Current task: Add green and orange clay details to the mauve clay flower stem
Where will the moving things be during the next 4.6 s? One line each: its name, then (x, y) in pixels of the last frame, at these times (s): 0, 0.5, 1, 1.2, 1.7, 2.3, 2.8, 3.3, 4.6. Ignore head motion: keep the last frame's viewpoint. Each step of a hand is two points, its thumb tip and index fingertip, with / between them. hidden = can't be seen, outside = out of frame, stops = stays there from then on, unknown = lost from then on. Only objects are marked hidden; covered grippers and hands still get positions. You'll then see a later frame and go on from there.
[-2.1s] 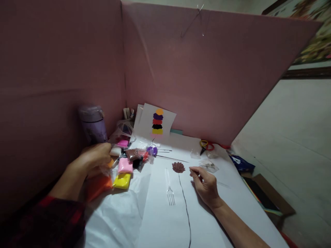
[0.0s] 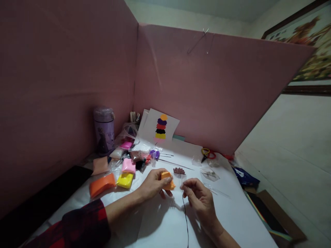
light orange clay in a clear bag: (169, 181) (167, 180) (167, 179) (168, 179) (168, 178) (169, 180) (169, 179) (179, 178) (175, 181)
left hand: (177, 176)/(171, 180) (176, 175)/(170, 180) (176, 175)/(169, 179) (176, 174)/(169, 178) (175, 174)/(170, 177) (175, 176)/(171, 179) (175, 176)/(171, 179) (180, 191)/(172, 198) (177, 195)/(173, 207)
right hand: (184, 185)/(184, 186) (182, 184)/(180, 184) (177, 188)/(178, 184) (179, 185)/(182, 190) (183, 183)/(181, 181) (184, 183)/(182, 187) (184, 183)/(181, 190) (183, 196)/(179, 200) (182, 197)/(178, 181)

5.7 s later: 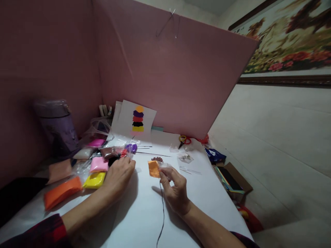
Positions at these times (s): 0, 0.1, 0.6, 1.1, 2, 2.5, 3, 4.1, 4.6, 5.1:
light orange clay in a clear bag: (155, 169) (152, 172) (151, 173) (153, 168) (147, 178) (144, 178) (145, 182) (144, 179) stops
left hand: (127, 168)/(132, 168) (123, 165)/(126, 166) (123, 164)/(127, 162) (149, 166)/(151, 164) (152, 166)/(149, 173) (149, 163)/(148, 177) (151, 166)/(148, 181) (150, 164)/(147, 180) stops
right hand: (162, 174)/(158, 171) (159, 177)/(155, 173) (157, 179)/(153, 170) (160, 174)/(157, 164) (152, 183)/(149, 172) (148, 185)/(144, 172) (147, 190)/(149, 186) (149, 186)/(148, 183) (150, 185)/(147, 182) (151, 182)/(144, 176)

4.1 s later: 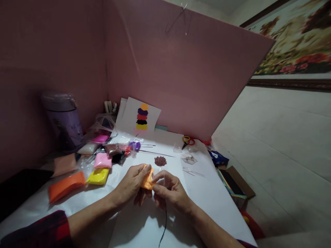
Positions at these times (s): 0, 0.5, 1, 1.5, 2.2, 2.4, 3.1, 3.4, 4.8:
right hand: (153, 186)/(152, 183) (154, 185)/(150, 181) (155, 182)/(147, 175) (156, 180)/(153, 178) (155, 181)/(152, 173) (152, 184)/(150, 179) (151, 187)/(152, 185) (154, 181)/(152, 175) (155, 181)/(151, 175)

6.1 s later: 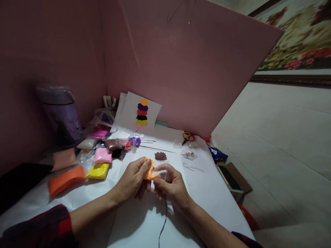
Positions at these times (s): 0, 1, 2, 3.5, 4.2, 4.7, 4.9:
light orange clay in a clear bag: (151, 171) (151, 172) (153, 175) (154, 165) (153, 166) (149, 159) (151, 161)
left hand: (154, 159)/(151, 172) (154, 159)/(150, 173) (157, 162)/(152, 177) (159, 164)/(156, 173) (157, 163)/(155, 172) (153, 157)/(151, 168) (153, 159)/(149, 169)
right hand: (153, 178)/(154, 172) (150, 183)/(151, 176) (152, 187)/(151, 184) (157, 173)/(159, 175) (153, 178)/(156, 174) (164, 169)/(157, 169) (156, 174)/(152, 172)

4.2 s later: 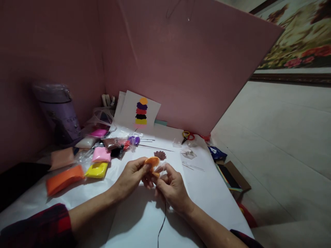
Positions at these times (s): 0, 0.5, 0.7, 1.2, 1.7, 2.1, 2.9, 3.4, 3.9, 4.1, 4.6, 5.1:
light orange clay in a clear bag: (153, 165) (149, 158) (150, 160) (151, 160) (155, 156) (153, 157) (152, 160) (154, 160) (150, 161) (150, 161) (150, 162) (145, 157)
left hand: (157, 162)/(154, 171) (152, 156)/(150, 167) (152, 158)/(148, 168) (157, 162)/(152, 168) (163, 172)/(157, 177) (160, 172)/(152, 178) (159, 175)/(151, 181) (158, 178)/(154, 179) (155, 161)/(149, 167) (156, 162)/(149, 169) (156, 163)/(150, 169) (151, 158)/(144, 163)
right hand: (153, 177)/(155, 173) (163, 168)/(157, 168) (155, 173)/(151, 171) (156, 172)/(153, 176) (159, 170)/(156, 170) (158, 172)/(154, 168) (156, 174)/(151, 168) (160, 173)/(158, 173) (156, 174)/(152, 170) (155, 174)/(151, 170) (157, 172)/(157, 174) (165, 166)/(164, 169)

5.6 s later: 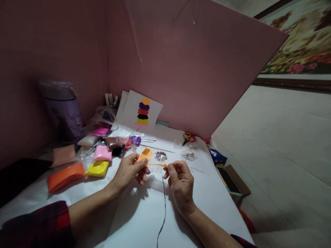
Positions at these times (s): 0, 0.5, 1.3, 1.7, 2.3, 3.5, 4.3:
light orange clay in a clear bag: (145, 156) (144, 155) (144, 154) (143, 154) (142, 151) (140, 150) (150, 157)
left hand: (152, 157)/(144, 163) (150, 155)/(143, 162) (150, 155)/(143, 160) (149, 155)/(143, 160) (146, 152)/(141, 158) (144, 151)/(140, 157) (153, 156)/(147, 164)
right hand: (170, 164)/(169, 169) (172, 162)/(169, 165) (164, 165)/(165, 164) (170, 160)/(171, 164) (165, 164)/(167, 157) (168, 160)/(166, 163) (160, 166)/(162, 173)

